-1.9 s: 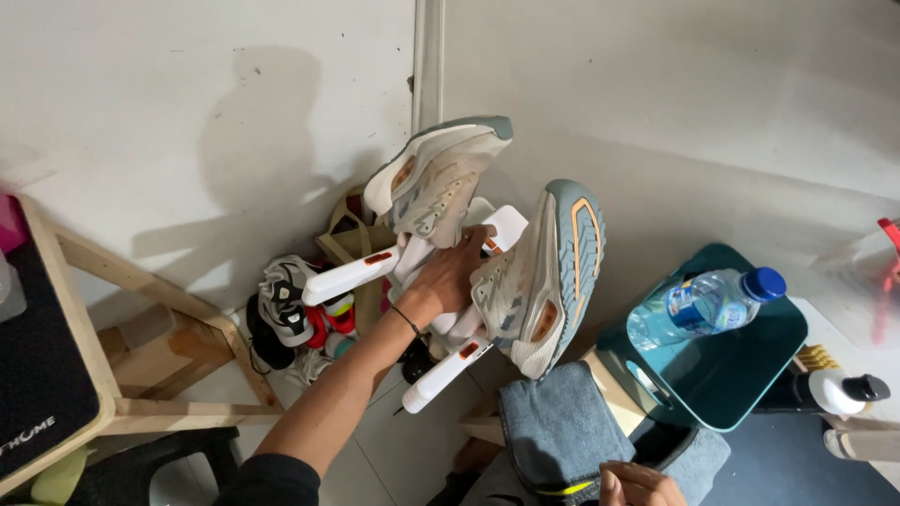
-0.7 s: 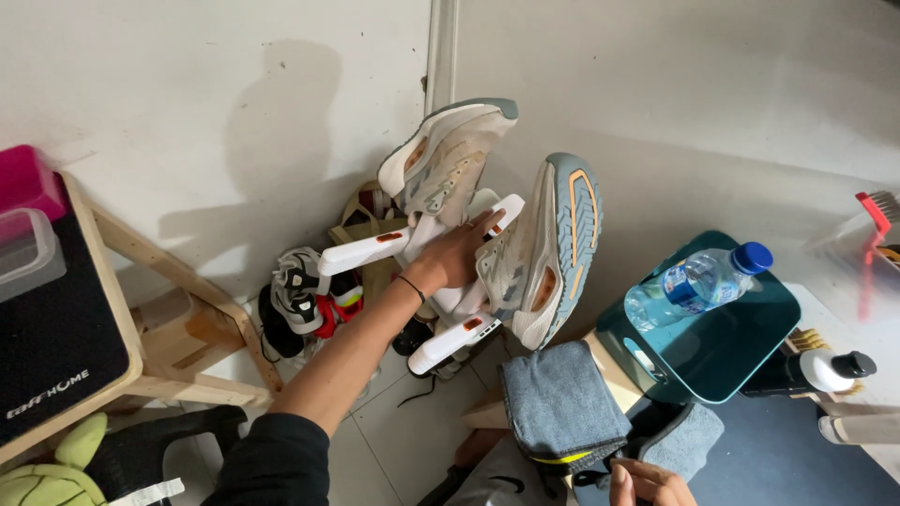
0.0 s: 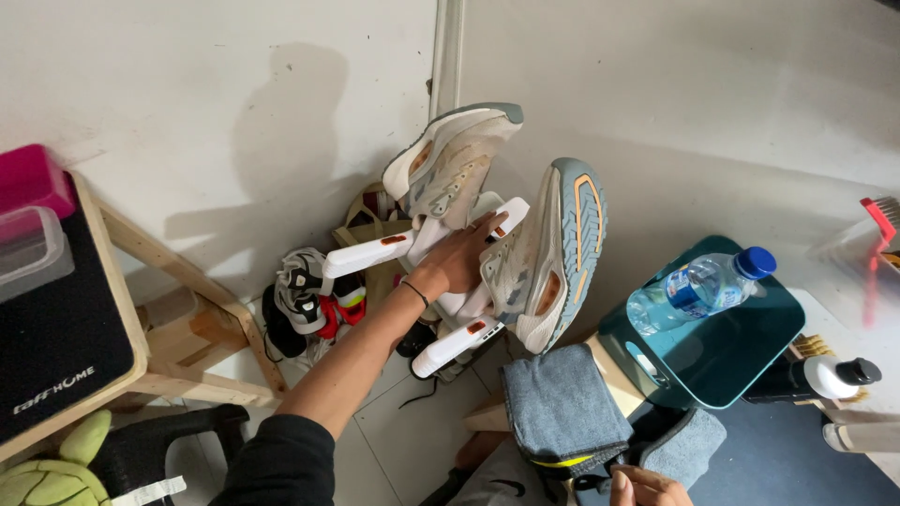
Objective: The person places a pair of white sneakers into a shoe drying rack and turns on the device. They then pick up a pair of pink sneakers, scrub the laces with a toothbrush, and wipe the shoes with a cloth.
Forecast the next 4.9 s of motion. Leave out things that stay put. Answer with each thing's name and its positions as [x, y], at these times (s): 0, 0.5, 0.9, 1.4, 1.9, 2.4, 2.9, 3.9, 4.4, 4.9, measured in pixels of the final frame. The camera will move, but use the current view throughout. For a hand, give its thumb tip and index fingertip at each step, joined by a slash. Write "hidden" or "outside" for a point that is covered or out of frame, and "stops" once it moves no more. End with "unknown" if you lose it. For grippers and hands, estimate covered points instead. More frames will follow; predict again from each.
white sneaker with grey-orange sole: [449, 162] [449, 162] [449, 162] [449, 162] [449, 162] [449, 162] [449, 162] [449, 162] [469, 157] [450, 160]
left hand: [489, 266]/[507, 219] [482, 270]/[506, 210] [490, 271]/[508, 207] [482, 268]/[505, 215] [468, 257]/[486, 240] [442, 263]/[448, 262] [508, 198]/[541, 185] [529, 175]/[535, 189] [485, 134]/[472, 96] [421, 202]/[419, 182]
right hand: [615, 469]/[609, 470] [613, 470]/[609, 472] [613, 469]/[606, 470] [613, 468]/[607, 473] [614, 467]/[606, 470] [613, 460]/[607, 471] [571, 294]/[645, 246] [556, 256]/[612, 211] [568, 259]/[609, 215] [637, 283]/[636, 255]

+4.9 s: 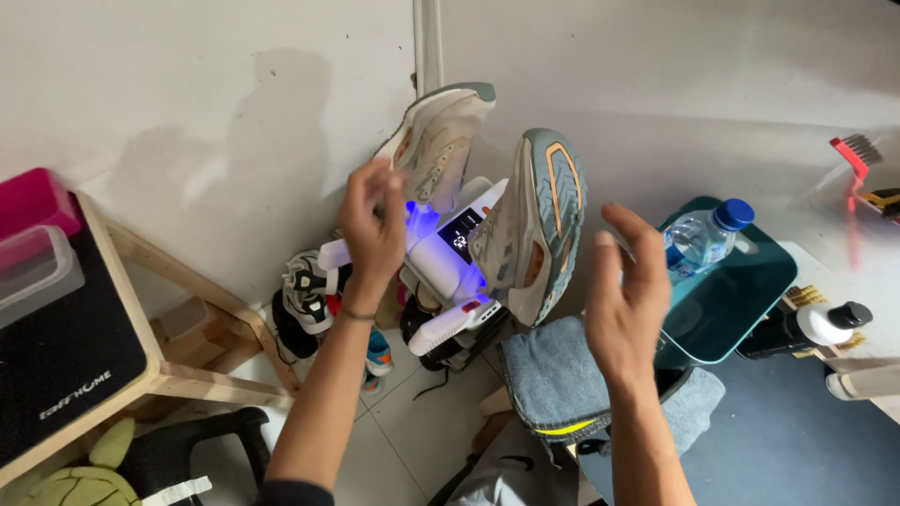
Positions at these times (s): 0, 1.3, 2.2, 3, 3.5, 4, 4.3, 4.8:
white electric shoe dryer: [447, 253] [440, 252] [438, 259] [439, 258] [440, 255] [442, 256] [442, 254] [424, 264]
left hand: [396, 183]/[394, 165] [447, 274]/[445, 277] [382, 235]/[354, 236] [388, 234]/[354, 239] [390, 237]/[348, 237] [408, 234]/[389, 231] [407, 231]/[394, 229] [407, 331]/[399, 323]
right hand: [606, 239]/[605, 213] [609, 354]/[593, 373] [446, 360]/[453, 307] [442, 346]/[446, 309] [443, 346]/[454, 304] [448, 353]/[460, 301] [449, 349]/[465, 301] [530, 378]/[543, 401]

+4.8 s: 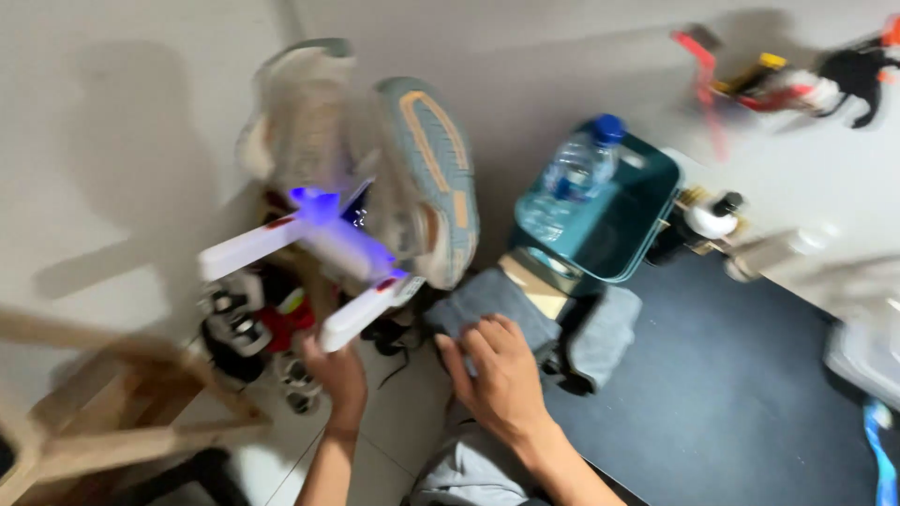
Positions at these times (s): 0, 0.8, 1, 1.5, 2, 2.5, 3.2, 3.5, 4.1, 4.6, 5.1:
pink child's sneaker: hidden hidden hidden hidden hidden hidden outside outside [791, 437] [777, 435] [865, 401]
pink child's sneaker: hidden hidden hidden hidden hidden hidden outside [855, 492] [748, 391] [735, 388] [746, 416]
left hand: [333, 323]/[325, 316] [753, 479]/[766, 436] [753, 505]/[769, 456] outside outside outside outside [804, 417]/[788, 378] [720, 402]/[717, 340] [721, 385]/[684, 390] [864, 357]/[834, 287]
right hand: [449, 338]/[467, 357] outside outside outside outside outside outside outside [804, 466]/[842, 475] [806, 457]/[817, 492] outside

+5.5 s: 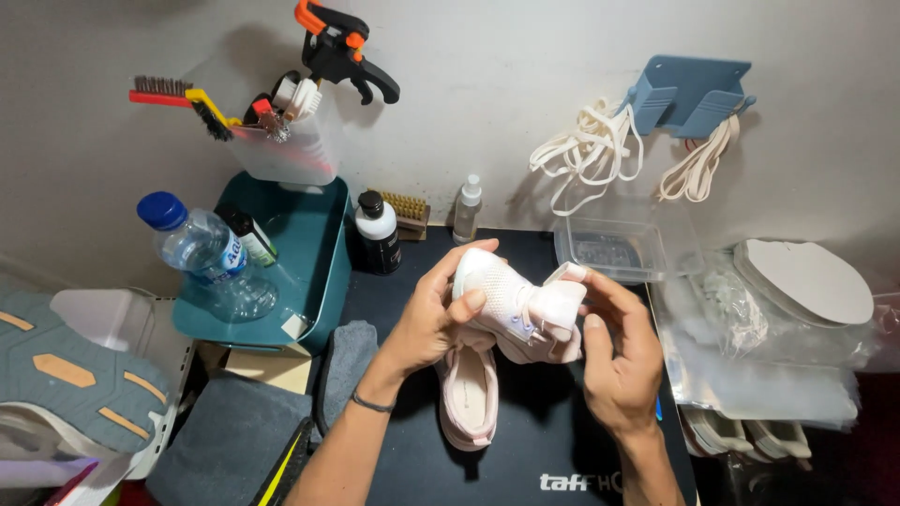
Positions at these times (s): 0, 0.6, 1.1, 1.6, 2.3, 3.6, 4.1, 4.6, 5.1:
pink child's sneaker: [515, 305] [513, 313] [513, 321] [511, 320] [505, 329] [544, 354] [535, 343] stops
pink child's sneaker: [468, 394] [468, 394] [468, 394] [468, 394] [468, 394] [468, 394] [466, 372] stops
left hand: [487, 296]/[497, 250] [488, 326]/[491, 265] [484, 324]/[500, 282] [466, 294]/[486, 260] [463, 287]/[493, 262] [548, 349]/[531, 349] [463, 367]/[442, 308] [438, 367]/[446, 343] [441, 366]/[436, 319]
right hand: [593, 321]/[593, 280] [543, 332]/[547, 323] [550, 337]/[551, 321] [576, 310]/[571, 276] [544, 354]/[543, 306] [569, 365]/[576, 345] [508, 376]/[513, 351] [483, 376]/[467, 352] [483, 374]/[478, 350]

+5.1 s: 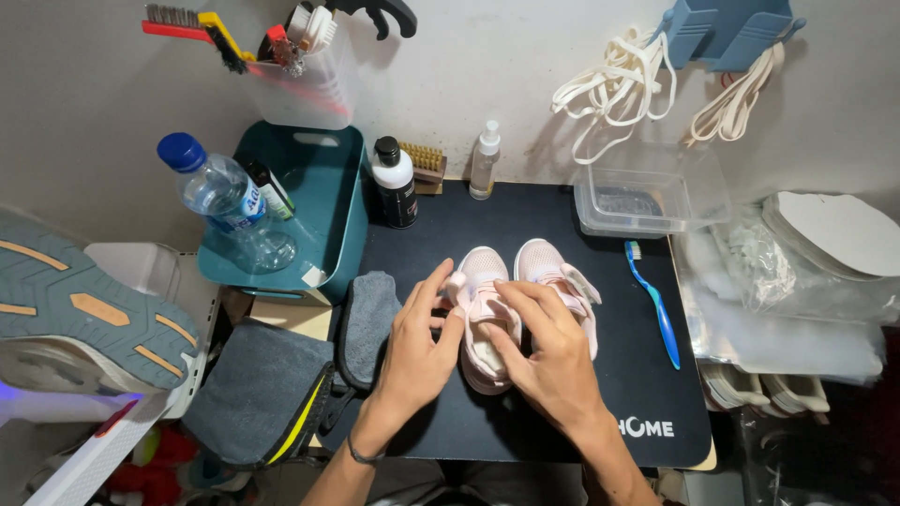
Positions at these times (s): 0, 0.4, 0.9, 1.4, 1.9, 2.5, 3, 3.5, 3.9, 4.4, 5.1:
pink child's sneaker: [554, 287] [555, 312] [443, 297] [278, 375] outside outside outside outside outside outside outside
pink child's sneaker: [485, 318] [488, 321] [432, 334] stops
left hand: [459, 314]/[454, 269] [456, 317]/[454, 286] [405, 317]/[427, 305] [240, 421]/[254, 344] outside outside outside outside outside outside/[41, 486] [11, 465]/[83, 431]
right hand: [502, 320]/[497, 296] [586, 330]/[595, 321] [505, 322]/[496, 319] [339, 364]/[330, 337] outside/[61, 490] outside outside outside outside [152, 505]/[101, 448] [147, 501]/[105, 456]

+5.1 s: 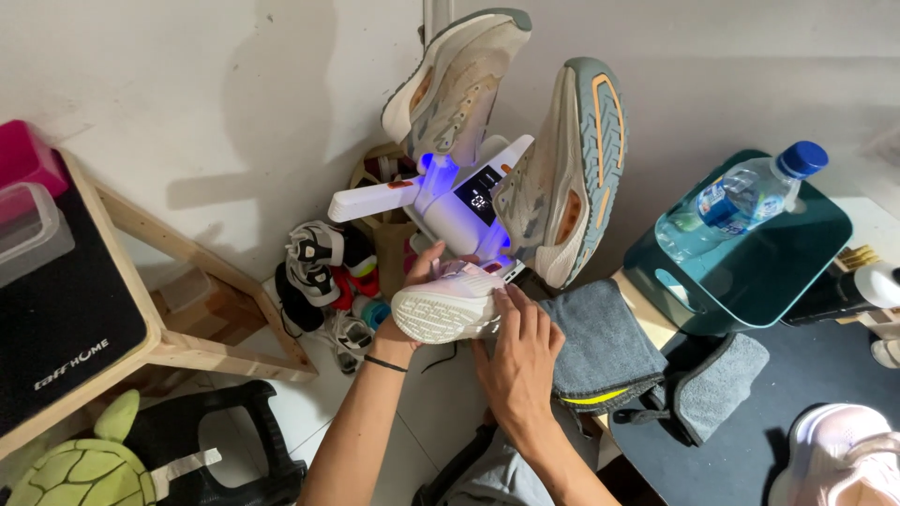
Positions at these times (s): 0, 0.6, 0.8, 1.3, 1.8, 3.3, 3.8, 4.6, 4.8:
left hand: [445, 246]/[483, 260] [456, 256]/[472, 265] [449, 281]/[461, 260] [446, 261]/[462, 259] [448, 284]/[460, 261] [454, 266]/[471, 267] [464, 260]/[490, 260] [385, 264]/[405, 249] [385, 210]/[346, 211]

